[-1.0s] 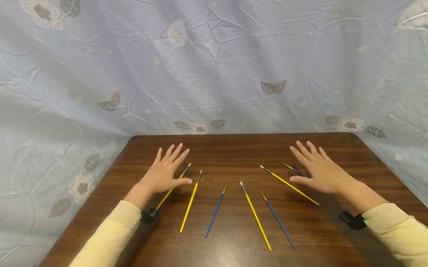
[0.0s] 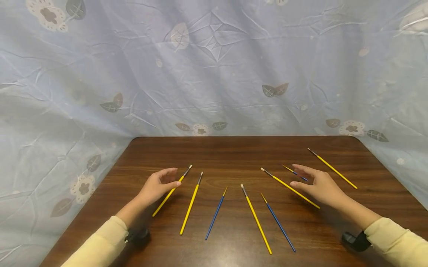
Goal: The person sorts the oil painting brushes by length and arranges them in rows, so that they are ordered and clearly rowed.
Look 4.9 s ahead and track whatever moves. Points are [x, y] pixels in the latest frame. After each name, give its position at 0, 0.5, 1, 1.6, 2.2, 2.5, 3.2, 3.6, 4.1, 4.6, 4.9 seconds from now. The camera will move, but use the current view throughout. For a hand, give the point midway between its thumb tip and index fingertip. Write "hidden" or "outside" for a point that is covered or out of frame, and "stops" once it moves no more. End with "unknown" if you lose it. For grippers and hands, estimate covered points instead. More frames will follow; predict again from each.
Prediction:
yellow paintbrush: [173, 191] [173, 191] [173, 191] [173, 191] [173, 191] [173, 190] [175, 188] [172, 186] [179, 182] [194, 171] [202, 166]
yellow paintbrush: [290, 188] [290, 188] [290, 188] [291, 188] [290, 188] [290, 188] [290, 186] [292, 186] [290, 180] [281, 170] [275, 165]
left hand: [179, 175] [178, 180] [179, 183] [178, 184] [178, 185] [178, 185] [177, 184] [174, 180] [182, 174] [196, 163] [203, 159]
right hand: [291, 174] [287, 180] [282, 182] [283, 185] [283, 185] [283, 185] [285, 185] [287, 185] [285, 177] [277, 167] [271, 162]

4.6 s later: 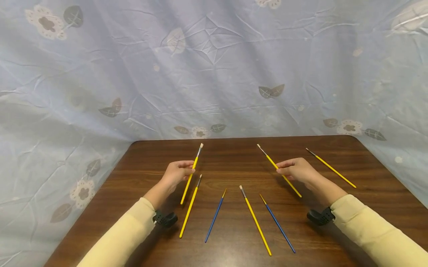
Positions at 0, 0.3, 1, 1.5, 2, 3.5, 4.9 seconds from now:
yellow paintbrush: [192, 174] [200, 168] [215, 161] [224, 159] [225, 157] [230, 159] [232, 159]
yellow paintbrush: [280, 171] [273, 165] [261, 158] [257, 159] [254, 157] [250, 158] [248, 158]
left hand: [195, 166] [202, 161] [216, 154] [225, 153] [226, 152] [230, 155] [232, 155]
right hand: [275, 168] [269, 163] [258, 155] [254, 155] [251, 154] [247, 157] [246, 156]

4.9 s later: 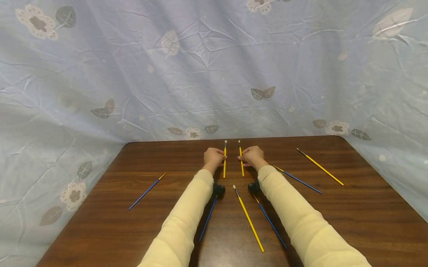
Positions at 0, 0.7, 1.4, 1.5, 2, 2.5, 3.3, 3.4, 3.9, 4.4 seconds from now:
left hand: [225, 156] [225, 155] [226, 155] [226, 154] [223, 150] [214, 151] [198, 169] [196, 171] [191, 183] [190, 185]
right hand: [239, 156] [239, 156] [239, 155] [239, 154] [240, 150] [241, 152] [239, 173] [240, 177] [238, 193] [239, 202]

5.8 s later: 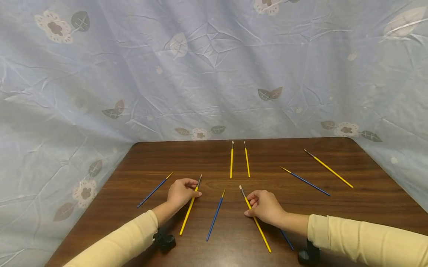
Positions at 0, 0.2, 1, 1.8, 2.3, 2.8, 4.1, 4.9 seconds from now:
yellow paintbrush: [191, 204] [189, 204] [190, 202] [190, 198] [192, 193] [199, 184] [212, 166] [215, 160]
yellow paintbrush: [255, 219] [255, 219] [256, 217] [256, 209] [256, 198] [262, 179] [267, 160] [265, 160]
left hand: [199, 189] [199, 189] [197, 188] [197, 183] [198, 176] [202, 169] [213, 153] [215, 150]
right hand: [245, 207] [246, 207] [247, 206] [248, 197] [250, 185] [257, 168] [264, 151] [263, 152]

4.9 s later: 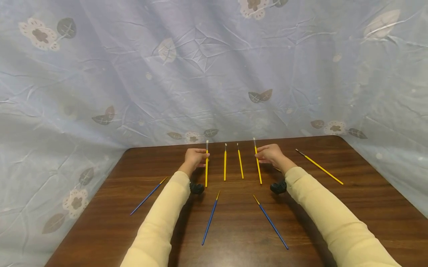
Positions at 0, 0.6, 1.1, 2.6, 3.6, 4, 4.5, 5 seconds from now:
right hand: [255, 153] [253, 155] [253, 156] [251, 156] [252, 156] [252, 156] [252, 155] [267, 148]

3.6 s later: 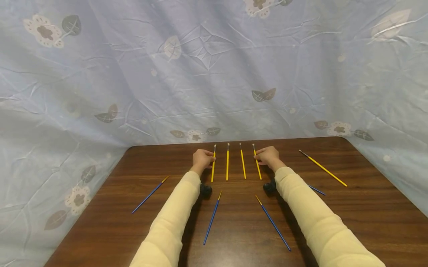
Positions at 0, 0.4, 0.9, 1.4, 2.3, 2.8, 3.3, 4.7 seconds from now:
right hand: [254, 155] [254, 155] [255, 153] [270, 147] [310, 146] [322, 156] [322, 160] [319, 165]

